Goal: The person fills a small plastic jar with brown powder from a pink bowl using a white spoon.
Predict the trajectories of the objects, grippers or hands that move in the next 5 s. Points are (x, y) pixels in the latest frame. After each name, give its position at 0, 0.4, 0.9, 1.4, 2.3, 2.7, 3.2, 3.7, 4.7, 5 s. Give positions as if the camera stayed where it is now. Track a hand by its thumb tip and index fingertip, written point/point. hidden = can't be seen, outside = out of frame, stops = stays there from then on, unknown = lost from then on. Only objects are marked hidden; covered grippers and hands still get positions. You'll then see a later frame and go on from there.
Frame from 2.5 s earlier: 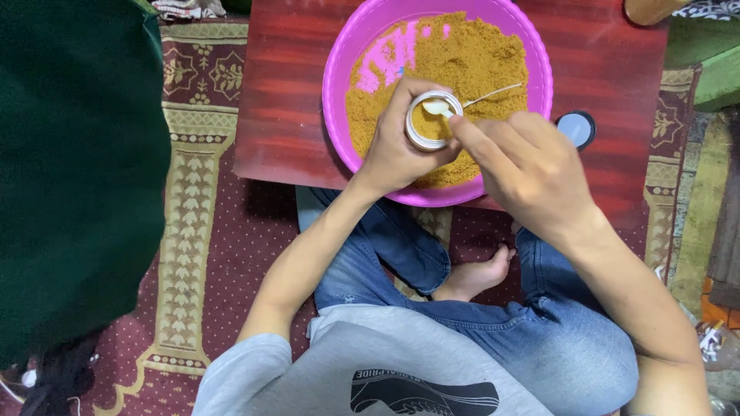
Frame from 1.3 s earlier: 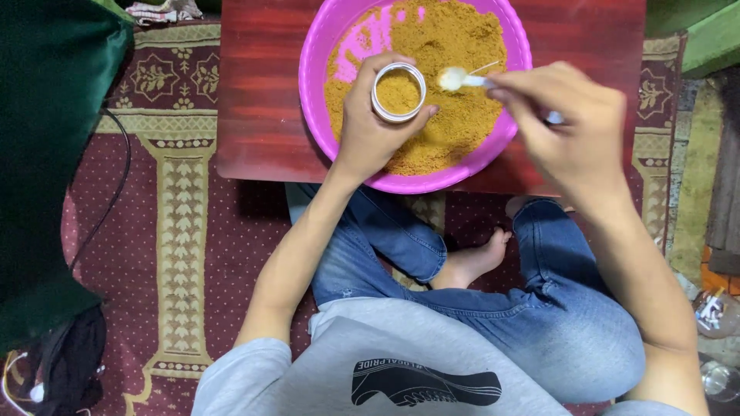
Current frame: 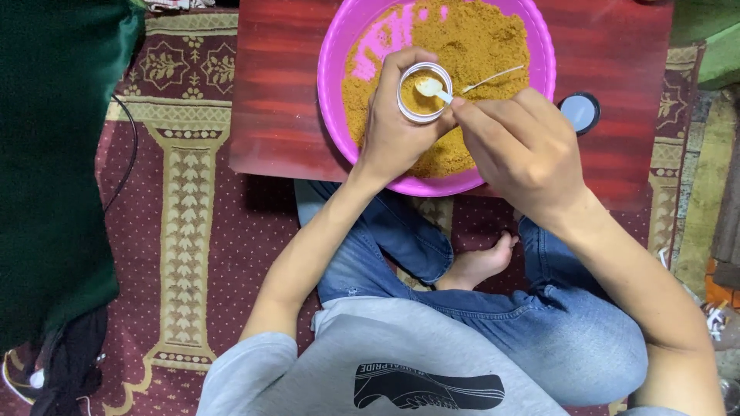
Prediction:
small clear plastic jar: (424, 92) (432, 92) (431, 98) (432, 103) (435, 106) (431, 110) (429, 111) (432, 106) (391, 91) (390, 88)
small white plastic spoon: (439, 92) (448, 88) (449, 89) (439, 97) (440, 98) (440, 101) (433, 104) (449, 97) (459, 118) (489, 97)
left hand: (461, 114)/(430, 58) (462, 111)/(437, 57) (463, 120)/(428, 63) (455, 129)/(439, 68) (454, 136)/(451, 66) (462, 140)/(451, 65) (458, 135)/(435, 76) (456, 133)/(451, 72) (423, 95)/(401, 55) (426, 91)/(390, 50)
right hand: (467, 113)/(458, 103) (473, 108)/(466, 101) (469, 104)/(464, 98) (462, 115)/(453, 104) (469, 113)/(454, 102) (467, 120)/(455, 107) (460, 121)/(447, 109) (479, 116)/(465, 103) (481, 120)/(466, 112) (513, 94)/(505, 80)

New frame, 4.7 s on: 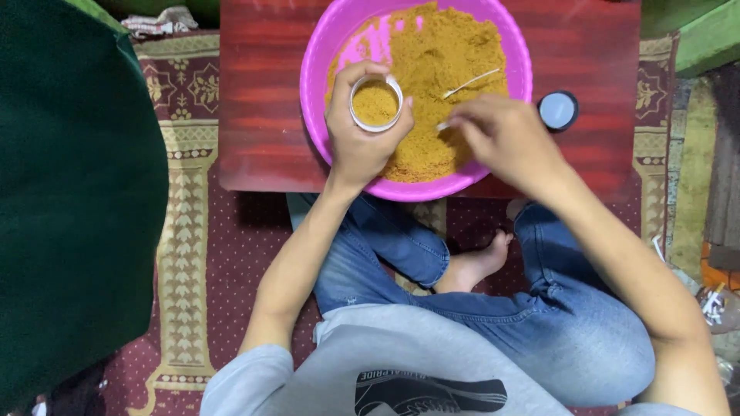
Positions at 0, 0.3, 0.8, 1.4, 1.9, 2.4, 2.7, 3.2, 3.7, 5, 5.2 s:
small clear plastic jar: (375, 104) (373, 101) (405, 120) (415, 121) (413, 110) (411, 115) (412, 104) (400, 108) (410, 99) (410, 113) (409, 114)
small white plastic spoon: (445, 125) (473, 102) (423, 119) (426, 121) (425, 116) (418, 118) (419, 107) (408, 123) (428, 90) (413, 106) (412, 113)
left hand: (407, 105)/(382, 69) (410, 101)/(370, 65) (437, 137)/(405, 87) (439, 144)/(414, 88) (444, 139)/(409, 62) (445, 132)/(402, 76) (436, 130)/(400, 59) (435, 117)/(399, 73) (443, 114)/(405, 59) (445, 136)/(417, 72) (442, 134)/(411, 71)
right hand: (467, 125)/(452, 118) (497, 98)/(488, 84) (457, 122)/(449, 110) (460, 116)/(449, 105) (460, 131)/(449, 109) (454, 135)/(441, 116) (455, 127)/(438, 112) (444, 144)/(429, 131) (456, 115)/(445, 104) (446, 127)/(430, 116) (441, 125)/(423, 116)

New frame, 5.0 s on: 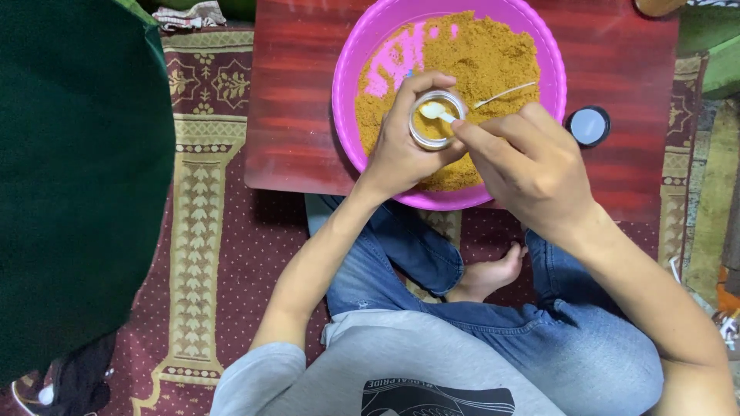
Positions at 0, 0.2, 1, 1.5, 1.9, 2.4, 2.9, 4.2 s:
small clear plastic jar: (437, 120) (436, 122) (432, 129) (437, 126) (440, 122) (430, 129) (440, 130) (432, 136)
left hand: (470, 146)/(448, 81) (468, 144)/(442, 79) (463, 150)/(443, 93) (462, 154)/(455, 92) (459, 156)/(455, 84) (459, 156)/(431, 100) (465, 160)/(457, 99) (457, 162)/(438, 83)

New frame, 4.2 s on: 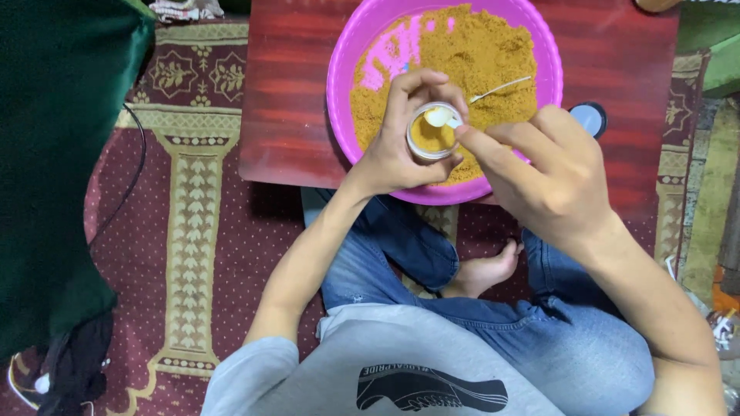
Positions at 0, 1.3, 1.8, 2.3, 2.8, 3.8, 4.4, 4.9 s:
small clear plastic jar: (435, 132) (413, 106) (426, 116) (431, 122) (412, 91) (437, 111) stops
small white plastic spoon: (449, 121) (484, 125) (448, 121) (456, 117) (504, 85) (453, 115) stops
left hand: (459, 160)/(442, 79) (449, 127)/(418, 56) (459, 143)/(442, 83) (462, 152)/(446, 91) (439, 117)/(407, 55) (456, 139)/(443, 73) (459, 137)/(451, 81) (466, 133)/(438, 77)
right hand: (481, 138)/(462, 130) (515, 122)/(507, 111) (486, 130)/(476, 120) (492, 120)/(486, 108) (541, 95)/(543, 78) (484, 122)/(476, 110) (497, 120)/(489, 117) (494, 116)/(491, 103)

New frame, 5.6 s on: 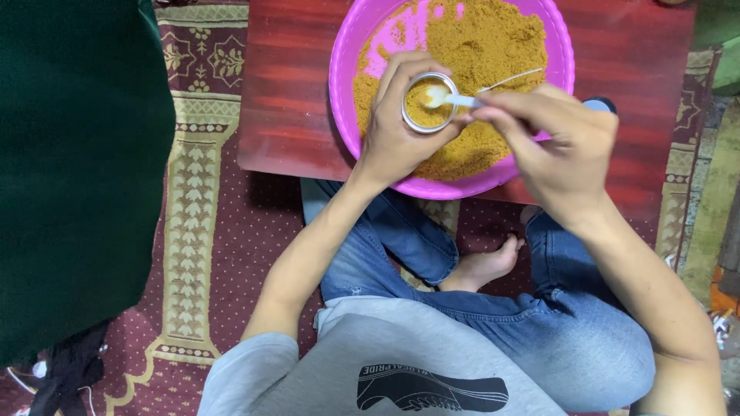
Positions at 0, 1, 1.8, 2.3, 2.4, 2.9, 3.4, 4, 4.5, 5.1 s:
small clear plastic jar: (430, 103) (435, 95) (444, 100) (440, 100) (437, 99) (442, 92) (433, 99) (435, 92) (441, 93) (442, 90)
small white plastic spoon: (453, 99) (442, 98) (456, 92) (457, 93) (451, 93) (453, 92) (438, 102) (441, 92) (450, 90) (453, 86)
left hand: (469, 123)/(445, 71) (469, 124)/(440, 56) (468, 127)/(449, 59) (480, 131)/(451, 63) (480, 130)/(451, 63) (466, 127)/(445, 47) (474, 123)/(440, 60) (476, 122)/(440, 50) (473, 124)/(453, 50) (474, 124)/(453, 51)

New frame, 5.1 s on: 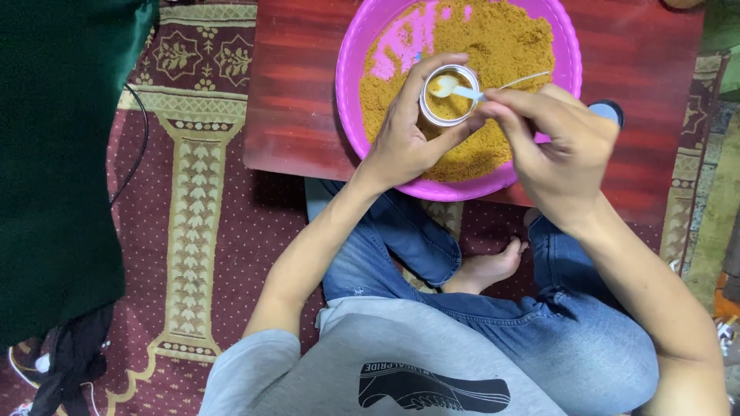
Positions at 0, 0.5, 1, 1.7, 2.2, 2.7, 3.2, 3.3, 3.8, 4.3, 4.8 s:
small clear plastic jar: (449, 96) (444, 94) (446, 93) (437, 103) (442, 94) (445, 95) (448, 100) (446, 98) (448, 97) (448, 96) (424, 90)
small white plastic spoon: (460, 91) (466, 89) (462, 94) (465, 99) (467, 101) (451, 98) (460, 93) (464, 92) (468, 90) (476, 98) (514, 95)
left hand: (479, 129)/(460, 58) (471, 127)/(449, 52) (478, 126)/(452, 54) (474, 129)/(447, 66) (463, 119)/(443, 49) (482, 126)/(452, 53) (482, 130)/(456, 59) (480, 128)/(454, 57) (471, 126)/(454, 54) (479, 123)/(453, 55) (459, 113)/(428, 53)
right hand: (488, 106)/(488, 95) (492, 101)/(493, 97) (493, 107)/(492, 101) (494, 112)/(495, 102) (497, 115)/(497, 110) (477, 117)/(481, 106) (488, 108)/(488, 99) (494, 106)/(494, 98) (494, 100)/(495, 93) (506, 108)/(510, 102) (547, 90)/(543, 85)

